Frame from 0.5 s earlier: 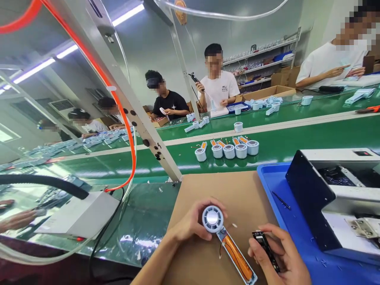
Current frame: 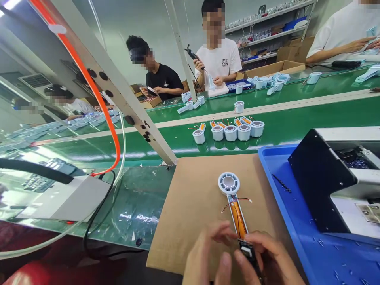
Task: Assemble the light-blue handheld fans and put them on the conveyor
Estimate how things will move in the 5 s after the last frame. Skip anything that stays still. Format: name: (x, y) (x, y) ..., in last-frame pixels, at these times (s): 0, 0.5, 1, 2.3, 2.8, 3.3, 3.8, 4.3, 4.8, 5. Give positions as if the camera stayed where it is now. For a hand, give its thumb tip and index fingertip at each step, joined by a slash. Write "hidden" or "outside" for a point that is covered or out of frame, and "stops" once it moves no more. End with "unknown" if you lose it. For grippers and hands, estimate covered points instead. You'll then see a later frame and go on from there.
light-blue handheld fan body with orange battery: (233, 202) (233, 202) (232, 205) (226, 215) (219, 230) (216, 236) (216, 237) (217, 238) (217, 238) (218, 241)
narrow black circuit board: hidden (201, 219) (206, 222) (204, 237) (198, 237) (204, 238) (203, 242) (203, 248) (202, 251) (204, 249)
left hand: (222, 252)/(226, 231) (216, 216)/(212, 206) (214, 209)/(222, 212) (203, 216)/(208, 197) (205, 238)/(201, 228) (210, 243)/(208, 232) (215, 249)/(212, 238) (210, 245)/(206, 233) (208, 252)/(202, 247) (211, 258)/(203, 252)

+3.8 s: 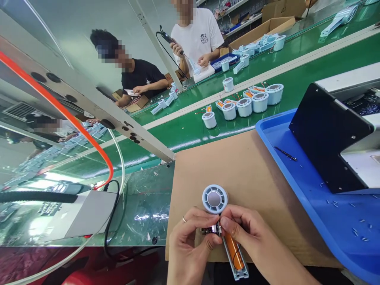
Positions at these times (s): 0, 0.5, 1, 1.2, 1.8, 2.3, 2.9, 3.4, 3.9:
narrow black circuit board: (211, 230) (212, 235) (210, 239) (212, 236) (212, 237) (210, 237) (208, 243) (208, 242) (209, 238)
left hand: (224, 234)/(219, 223) (217, 232)/(214, 220) (216, 239)/(212, 233) (219, 245)/(213, 238) (221, 240)/(216, 234) (214, 235)/(214, 227) (207, 235)/(212, 223) (208, 236)/(210, 222) (214, 238)/(211, 231)
right hand: (217, 213)/(223, 236) (214, 221)/(220, 238) (215, 221)/(226, 239) (218, 225)/(228, 242) (219, 219)/(226, 243) (225, 227)/(213, 223) (223, 235)/(211, 235) (223, 224)/(213, 227) (224, 223)/(219, 232)

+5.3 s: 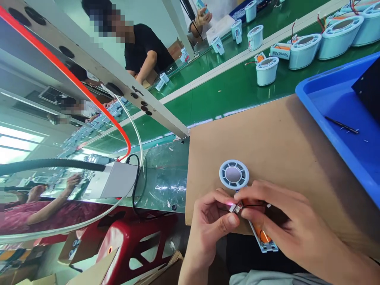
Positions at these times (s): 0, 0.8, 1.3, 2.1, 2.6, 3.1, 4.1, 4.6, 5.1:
light-blue handheld fan body with orange battery: (243, 196) (242, 182) stops
narrow black circuit board: (236, 211) (219, 203) (219, 201) (220, 201) (220, 203) (221, 213) hidden hidden (224, 181)
left hand: (242, 219)/(238, 210) (220, 204)/(225, 194) (217, 201)/(225, 193) (218, 199)/(226, 193) (221, 202)/(226, 194) (228, 211)/(226, 199) unknown
right hand: (247, 207)/(240, 210) (261, 194)/(254, 194) (271, 203)/(265, 198) (250, 189)/(245, 184) (247, 187)/(248, 180) (236, 204)/(227, 209) unknown

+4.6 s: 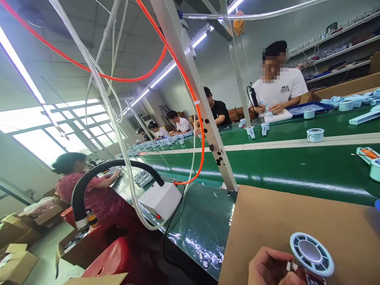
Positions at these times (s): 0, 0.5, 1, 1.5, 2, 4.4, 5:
light-blue handheld fan body with orange battery: (315, 271) (315, 271) (315, 271) (315, 271) (315, 271) outside outside
narrow black circuit board: hidden (282, 263) (280, 278) (288, 277) (292, 279) hidden outside

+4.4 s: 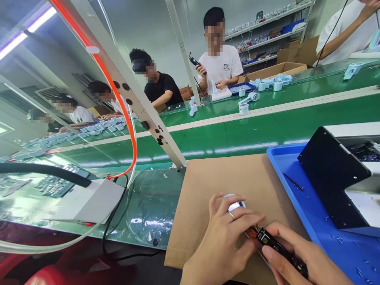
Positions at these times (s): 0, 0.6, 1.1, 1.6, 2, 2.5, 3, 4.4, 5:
light-blue handheld fan body with orange battery: (246, 223) (246, 217) (252, 217) (256, 228) (253, 226) (250, 223) (246, 219) stops
narrow black circuit board: hidden (260, 232) (273, 225) (280, 227) (281, 226) (267, 222) (273, 221) (272, 234) (267, 231)
left hand: (257, 234)/(269, 221) (245, 222)/(247, 225) (243, 219)/(257, 225) (254, 226)/(262, 225) (252, 228)/(257, 226) (247, 236)/(258, 227) (244, 229)/(253, 222) (245, 233)/(253, 219) (239, 223)/(238, 197)

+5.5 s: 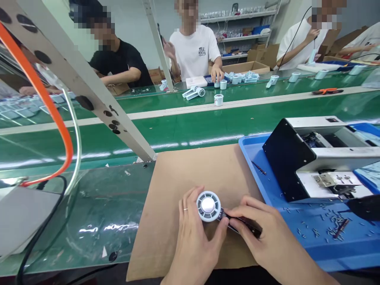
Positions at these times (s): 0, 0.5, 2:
light-blue handheld fan body with orange battery: (221, 217) (215, 207) (211, 203)
narrow black circuit board: (242, 224) (227, 225) (218, 215)
left hand: (215, 213)/(205, 189) (211, 202)/(193, 173) unknown
right hand: (234, 214)/(221, 216) (228, 214)/(227, 228) (221, 219)/(222, 217)

